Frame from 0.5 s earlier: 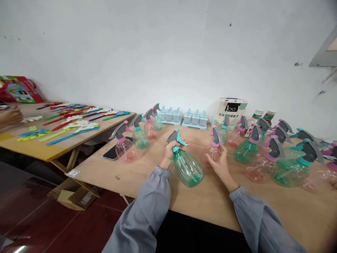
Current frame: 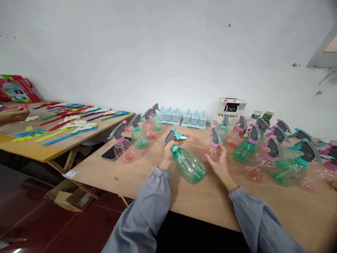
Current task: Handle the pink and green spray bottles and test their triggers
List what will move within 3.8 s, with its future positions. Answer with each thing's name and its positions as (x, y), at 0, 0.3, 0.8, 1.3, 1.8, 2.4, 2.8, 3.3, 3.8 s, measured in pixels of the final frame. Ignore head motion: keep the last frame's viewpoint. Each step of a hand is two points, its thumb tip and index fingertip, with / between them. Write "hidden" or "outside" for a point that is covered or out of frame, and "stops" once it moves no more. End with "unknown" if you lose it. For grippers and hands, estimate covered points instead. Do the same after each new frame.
green spray bottle: (186, 162) (185, 161) (175, 150) (173, 147) (168, 130) (169, 118) stops
pink spray bottle: (213, 150) (213, 150) (212, 152) (213, 150) (213, 152) (208, 151) (206, 153) (189, 155) (187, 159)
pale green spray bottle: (222, 131) (222, 131) (222, 131) (222, 131) (222, 131) (222, 131) (222, 131) (222, 133) (213, 143)
left hand: (177, 142)/(180, 137) (175, 141)/(178, 135) (176, 139)/(175, 136) (178, 141)/(173, 136) (174, 136)/(165, 128) (174, 121)/(164, 117) (197, 143)/(195, 129) (189, 143)/(187, 132) (183, 143)/(186, 137)
right hand: (206, 155)/(217, 144) (206, 155)/(217, 144) (206, 155)/(216, 145) (205, 155)/(215, 145) (205, 155)/(214, 145) (200, 159)/(207, 148) (198, 160)/(203, 147) (219, 134)/(230, 128) (209, 142)/(217, 136)

